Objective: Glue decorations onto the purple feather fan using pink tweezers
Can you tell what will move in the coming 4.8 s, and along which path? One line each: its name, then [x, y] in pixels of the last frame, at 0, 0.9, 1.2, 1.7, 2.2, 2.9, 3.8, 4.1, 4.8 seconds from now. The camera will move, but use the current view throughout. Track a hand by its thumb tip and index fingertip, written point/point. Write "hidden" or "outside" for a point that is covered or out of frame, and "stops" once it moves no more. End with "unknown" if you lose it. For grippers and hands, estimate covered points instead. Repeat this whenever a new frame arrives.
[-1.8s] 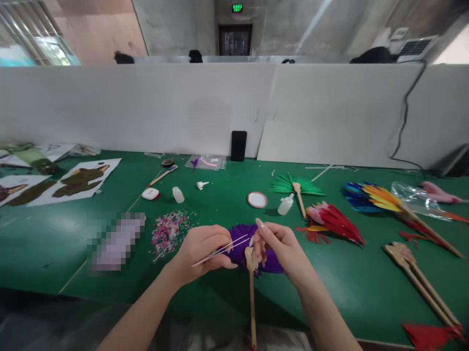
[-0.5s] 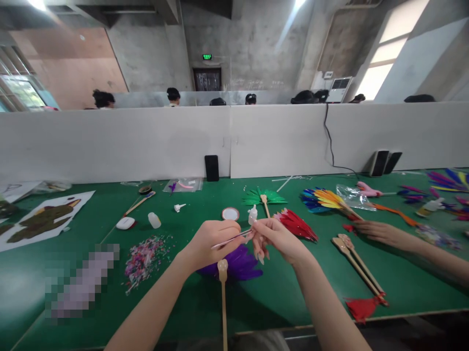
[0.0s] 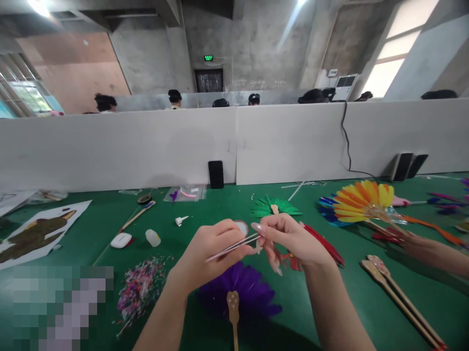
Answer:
pink tweezers: [232, 248] [219, 220] [205, 206] [208, 207] [227, 214] [248, 238] [233, 240] stops
white glue bottle with nozzle: [266, 232] [266, 232] [266, 232] [265, 213] [285, 191] [300, 187] [263, 249] [263, 249] [249, 228]
left hand: [249, 248]/[243, 252] [229, 211]/[233, 232] [213, 195]/[218, 219] [216, 195]/[220, 219] [230, 203]/[234, 228] [245, 231]/[246, 249] [230, 237]/[231, 252] stops
right hand: [256, 226]/[261, 247] [275, 205]/[280, 202] [269, 225]/[267, 222] [265, 216]/[259, 218] [284, 189]/[295, 178] [303, 194]/[309, 184] [259, 228]/[258, 221] [274, 248]/[265, 228] [260, 230]/[252, 223]

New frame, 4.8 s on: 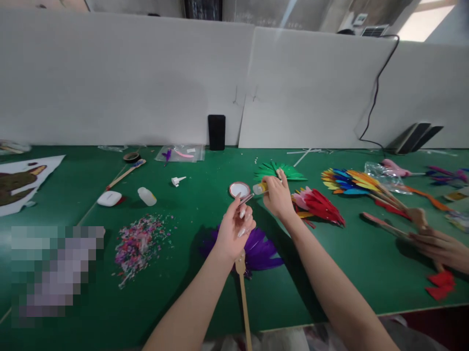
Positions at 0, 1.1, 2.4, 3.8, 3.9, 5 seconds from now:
pink tweezers: [243, 201] [235, 208] [237, 208] [240, 206] [240, 206] [247, 208]
white glue bottle with nozzle: [261, 188] [285, 184] [269, 187] [297, 184] [294, 180] [290, 185]
right hand: [267, 192]/[258, 185] [296, 148]/[289, 150] [293, 156]/[294, 166] [353, 131]/[309, 169] [341, 128]/[307, 166] [319, 148]/[314, 174]

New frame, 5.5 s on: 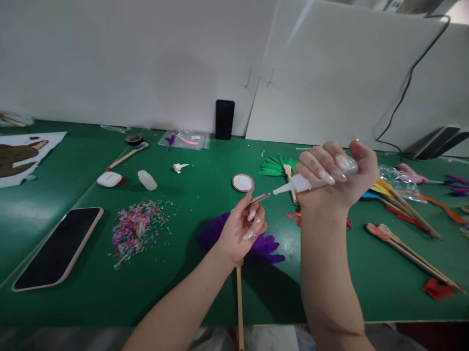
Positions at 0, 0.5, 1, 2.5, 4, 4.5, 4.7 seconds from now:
pink tweezers: [255, 200] [256, 200] [256, 201] [255, 202] [179, 145] [184, 145] [190, 145]
white glue bottle with nozzle: [315, 177] [311, 178] [308, 179] [306, 177] [308, 208] [279, 195] [280, 193]
left hand: [251, 194]/[249, 218] [251, 194]/[250, 219] [252, 194]/[251, 219] [251, 194]/[248, 220] [191, 127]/[183, 154] [194, 128]/[191, 159] [199, 130]/[197, 162]
right hand: [358, 139]/[344, 168] [348, 141]/[336, 167] [343, 143]/[333, 166] [342, 141]/[336, 167] [316, 207]/[303, 204] [273, 198]/[277, 191] [274, 198]/[277, 192]

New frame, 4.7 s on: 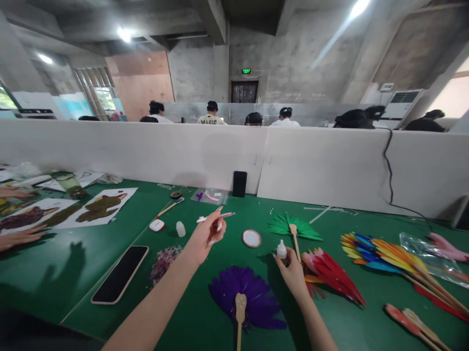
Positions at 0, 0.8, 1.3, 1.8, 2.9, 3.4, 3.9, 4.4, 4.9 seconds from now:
pink tweezers: [216, 217] [216, 220] [219, 224] [220, 233] [218, 255] stops
left hand: [221, 210]/[218, 226] [225, 211]/[221, 231] [228, 217]/[225, 236] [228, 224]/[224, 245] [227, 249]/[220, 268] stops
right hand: [276, 255]/[281, 250] [244, 245]/[244, 245] [266, 232]/[268, 209] [277, 259]/[261, 244] [266, 259]/[265, 259] [267, 259]/[266, 260] [268, 262]/[266, 262] stops

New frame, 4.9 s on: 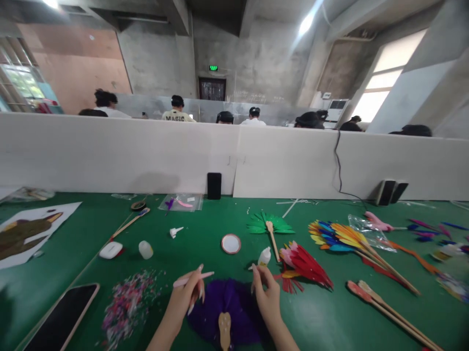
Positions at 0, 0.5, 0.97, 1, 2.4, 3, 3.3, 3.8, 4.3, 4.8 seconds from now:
pink tweezers: [193, 279] [195, 295] [198, 304] [198, 304] [207, 297] [208, 296] [207, 295] [206, 295] [203, 294] [202, 292]
left hand: [203, 266]/[200, 294] [204, 283]/[201, 314] [207, 291]/[202, 323] [207, 291]/[202, 323] [213, 283]/[207, 316] [213, 283]/[209, 314] [212, 283]/[208, 315] [212, 282]/[207, 315] [210, 281]/[205, 312] [210, 277]/[204, 312]
right hand: [255, 270]/[252, 270] [253, 282]/[248, 279] [238, 314]/[227, 304] [237, 317]/[226, 306] [227, 326]/[222, 306] [230, 324]/[224, 305] [228, 325]/[222, 306] [227, 326]/[221, 306] [228, 326]/[221, 307] [232, 324]/[225, 310]

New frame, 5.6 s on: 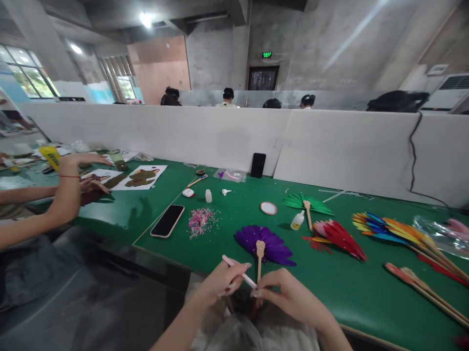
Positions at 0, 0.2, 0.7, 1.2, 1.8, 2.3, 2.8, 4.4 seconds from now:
pink tweezers: [240, 273] [244, 297] [242, 272] [246, 224] [229, 198] [240, 193] [270, 195] [265, 193]
left hand: [251, 263]/[234, 284] [255, 288]/[236, 307] [254, 260]/[240, 276] [251, 215]/[246, 231] [234, 194]/[233, 205] [246, 189]/[243, 201] [275, 193]/[271, 202] [272, 192]/[265, 200]
right hand: [254, 291]/[255, 308] [256, 326]/[258, 347] [260, 295]/[261, 300] unknown

